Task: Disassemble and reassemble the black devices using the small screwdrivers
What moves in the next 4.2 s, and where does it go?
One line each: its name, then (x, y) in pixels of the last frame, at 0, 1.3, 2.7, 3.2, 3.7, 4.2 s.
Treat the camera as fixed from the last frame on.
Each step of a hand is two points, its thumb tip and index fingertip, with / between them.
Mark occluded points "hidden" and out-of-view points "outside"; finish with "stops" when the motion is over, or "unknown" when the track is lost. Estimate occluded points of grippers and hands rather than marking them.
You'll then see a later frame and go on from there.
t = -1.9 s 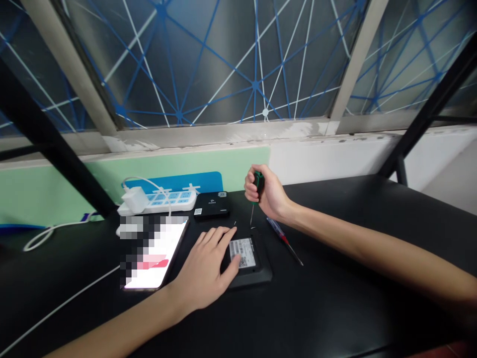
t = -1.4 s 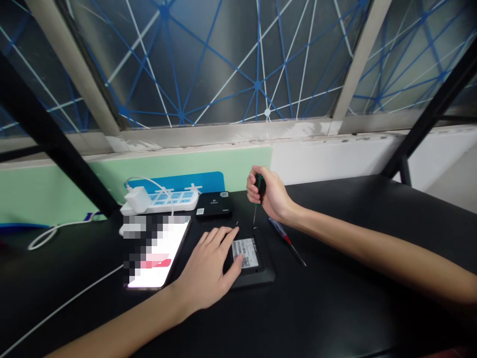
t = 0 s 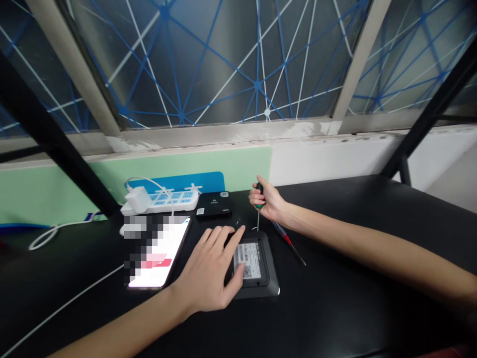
green-handled screwdriver: (259, 204) (256, 209) (269, 227) (269, 228) (268, 234) (268, 234)
black device cover with white label: (249, 262) (250, 262) (247, 258) (247, 258) (246, 252) (244, 251)
left hand: (241, 265)/(249, 229) (243, 265)/(249, 231) (240, 256)/(243, 235) (239, 254)/(242, 235) (236, 248)/(237, 230) (235, 245)/(235, 230)
right hand: (257, 177)/(258, 184) (250, 182)/(252, 189) (252, 209)/(255, 214) (258, 213)/(260, 217) (248, 224)/(252, 212) (259, 269)/(247, 232)

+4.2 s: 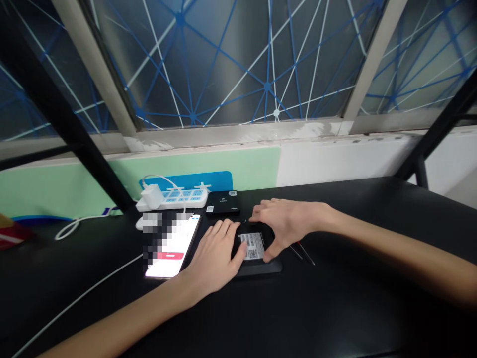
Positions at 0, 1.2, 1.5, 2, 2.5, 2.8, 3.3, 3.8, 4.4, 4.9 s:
black device cover with white label: (253, 247) (252, 241) (252, 227) (236, 205) (228, 205) stops
green circuit board: hidden (252, 252) (252, 252) (252, 252) (252, 252) (252, 252) (252, 252) (252, 252) (253, 254) (262, 231)
left hand: (244, 241)/(243, 227) (225, 245)/(230, 232) (224, 245)/(226, 246) (222, 247)/(220, 261) (222, 247)/(219, 246) (224, 246)/(223, 248) (227, 248)/(231, 232) stops
right hand: (268, 264)/(255, 230) (271, 273)/(245, 227) (268, 251)/(247, 216) (245, 223)/(238, 198) (236, 222)/(230, 201) (238, 221)/(231, 201) (265, 241)/(262, 237) (267, 241)/(266, 239) (270, 246)/(269, 244) (271, 228)/(271, 228)

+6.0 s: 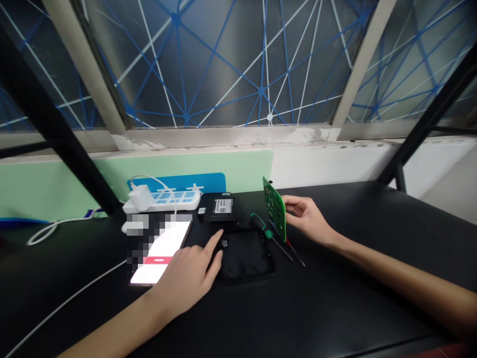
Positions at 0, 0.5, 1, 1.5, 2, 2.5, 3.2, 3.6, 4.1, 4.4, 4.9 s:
green circuit board: (274, 209) (261, 231) (255, 240) (251, 244) (247, 250) (246, 253) (247, 254) stops
right hand: (274, 215)/(275, 214) (266, 230)/(266, 231) (262, 237)/(263, 237) (259, 240)/(261, 239) (259, 243)/(259, 241) (258, 244)/(258, 243) (259, 246)/(259, 244) (260, 246)/(260, 243) (261, 248)/(260, 245) (260, 248)/(260, 246) (261, 238)/(259, 239)

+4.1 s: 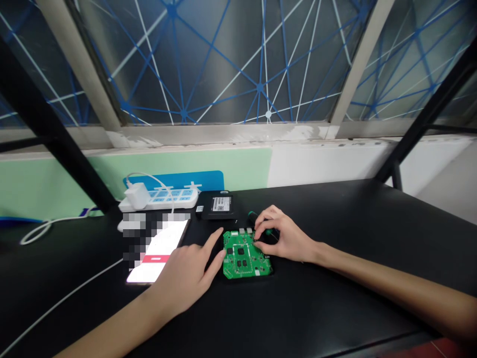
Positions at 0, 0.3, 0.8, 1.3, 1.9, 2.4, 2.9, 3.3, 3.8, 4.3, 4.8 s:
black device cover with white label: (220, 205) (220, 205) (220, 205) (220, 205) (220, 205) (221, 204) (243, 220) (250, 245) (246, 250) stops
left hand: (222, 251)/(222, 228) (221, 251)/(221, 229) (224, 252)/(223, 228) (232, 274)/(222, 229) (234, 277)/(223, 227) (234, 276)/(223, 228) (234, 276)/(222, 229) (234, 280)/(223, 229) (235, 284)/(220, 227) (233, 280)/(221, 228) (233, 276)/(222, 228)
right hand: (259, 246)/(258, 243) (258, 246)/(258, 243) (259, 235)/(258, 237) (261, 230)/(258, 232) (230, 224)/(225, 196) (224, 223)/(219, 196) (253, 243)/(243, 210) (267, 276)/(255, 237) (261, 283)/(250, 241) (261, 286)/(249, 240) (261, 287)/(246, 240)

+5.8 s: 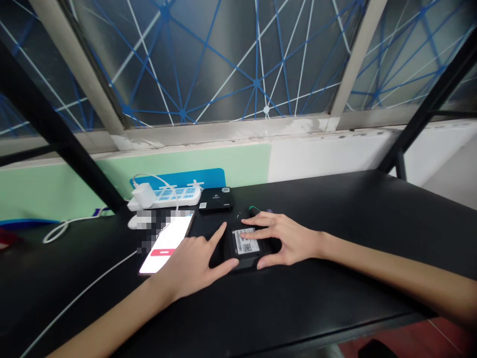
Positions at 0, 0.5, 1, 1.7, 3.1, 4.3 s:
red and clear screwdriver: (283, 228) (283, 228) (283, 228) (286, 228) (265, 208) (255, 210)
left hand: (233, 260)/(224, 223) (232, 260)/(224, 223) (229, 261)/(225, 224) (230, 261)/(226, 224) (233, 272)/(225, 224) (231, 265)/(223, 222)
right hand: (260, 270)/(241, 236) (259, 264)/(242, 236) (271, 211)/(266, 205) (273, 220)/(267, 214) (271, 206)/(276, 193) (264, 210)/(271, 205)

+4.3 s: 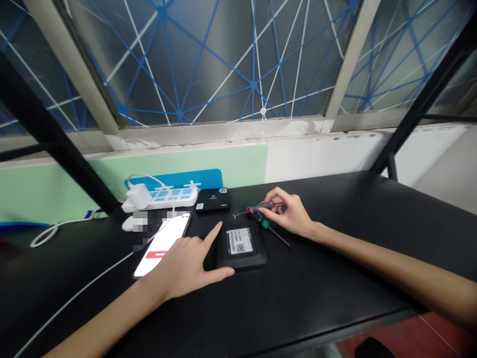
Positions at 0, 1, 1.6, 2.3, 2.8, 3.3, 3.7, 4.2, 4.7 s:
red and clear screwdriver: (253, 210) (253, 219) (250, 214) (245, 218) (258, 212) (260, 211) (265, 206) stops
left hand: (229, 267)/(220, 223) (231, 270)/(231, 231) (229, 268)/(234, 242) (227, 252)/(227, 230) (225, 251)/(223, 226) (227, 256)/(223, 226) stops
right hand: (261, 210)/(268, 206) (260, 207)/(264, 204) (260, 205)/(266, 204) (256, 213)/(263, 209) (265, 197)/(267, 200) (269, 194)/(271, 197) (274, 190)/(275, 192) stops

